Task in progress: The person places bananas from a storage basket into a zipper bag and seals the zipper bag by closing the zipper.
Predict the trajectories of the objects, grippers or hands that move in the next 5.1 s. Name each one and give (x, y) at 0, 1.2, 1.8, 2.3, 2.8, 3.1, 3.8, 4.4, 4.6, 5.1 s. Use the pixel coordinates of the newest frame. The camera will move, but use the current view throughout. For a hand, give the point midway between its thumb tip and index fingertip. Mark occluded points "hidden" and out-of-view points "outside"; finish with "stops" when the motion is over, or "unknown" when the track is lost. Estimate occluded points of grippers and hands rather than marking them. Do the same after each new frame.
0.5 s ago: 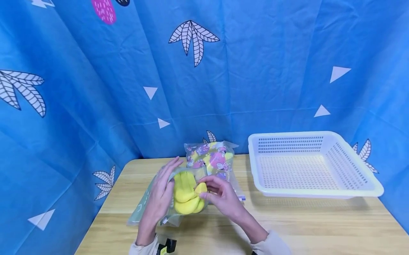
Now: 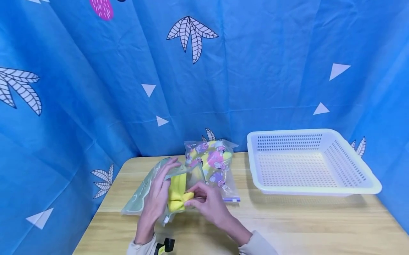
yellow banana bunch: (178, 193) (162, 185) (160, 184) (156, 184) (152, 183) (151, 183) (156, 187) stops
clear zipper bag with green print: (163, 188) (155, 177) (154, 179) (153, 181) (154, 183) stops
left hand: (170, 173) (163, 191) (139, 200) (144, 208) (146, 214) (147, 215) (147, 220) (145, 222) stops
right hand: (182, 198) (173, 207) (169, 208) (163, 206) (163, 204) (158, 203) (169, 208) (148, 233) (149, 230) (149, 229)

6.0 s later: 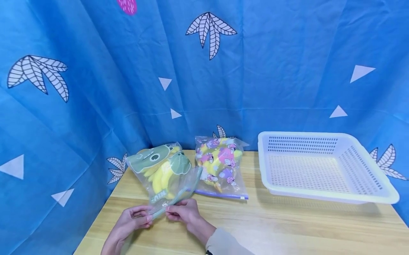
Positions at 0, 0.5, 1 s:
left hand: (149, 215) (141, 212) (132, 206)
right hand: (164, 210) (173, 203) (185, 199)

